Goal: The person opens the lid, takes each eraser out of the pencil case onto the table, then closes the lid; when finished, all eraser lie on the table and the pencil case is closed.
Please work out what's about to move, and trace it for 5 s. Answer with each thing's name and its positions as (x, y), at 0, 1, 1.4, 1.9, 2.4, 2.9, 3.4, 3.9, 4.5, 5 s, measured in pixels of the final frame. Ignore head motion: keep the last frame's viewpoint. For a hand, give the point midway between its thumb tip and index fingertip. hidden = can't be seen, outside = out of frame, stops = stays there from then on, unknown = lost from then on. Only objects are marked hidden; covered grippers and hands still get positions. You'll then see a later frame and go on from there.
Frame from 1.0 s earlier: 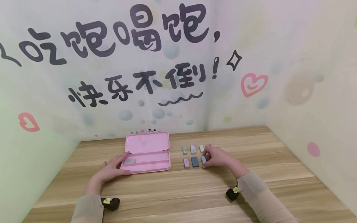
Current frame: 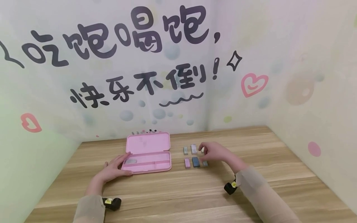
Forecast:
pale lavender-gray eraser: (132, 161) (132, 161) (132, 161) (132, 161) (132, 161) (132, 161) (131, 161) (133, 158) (141, 152) (154, 150)
right hand: (198, 156) (148, 150) (138, 153) (132, 158) (131, 159) (130, 159) (131, 159) (132, 157) (142, 151) (155, 149)

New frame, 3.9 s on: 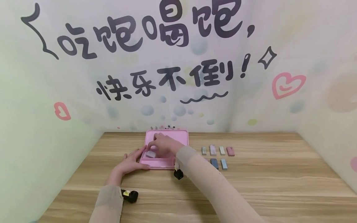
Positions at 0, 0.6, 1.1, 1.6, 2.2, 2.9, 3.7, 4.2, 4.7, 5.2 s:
pale lavender-gray eraser: (151, 154) (160, 149) (172, 148) (184, 150) (200, 153) (214, 153) (228, 159) (233, 160) (234, 162) (235, 163)
right hand: (150, 152) (161, 147) (174, 147) (186, 150) (200, 153) (215, 155) (229, 159) (233, 161) (236, 162) (236, 163)

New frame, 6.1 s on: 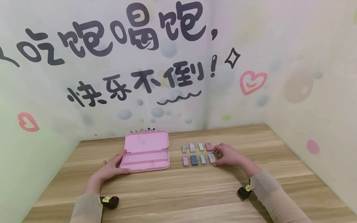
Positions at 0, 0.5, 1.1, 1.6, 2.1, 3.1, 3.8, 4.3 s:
right hand: (212, 159) (205, 150) (178, 130) (171, 129) (164, 132) (162, 131) (159, 149) (159, 156)

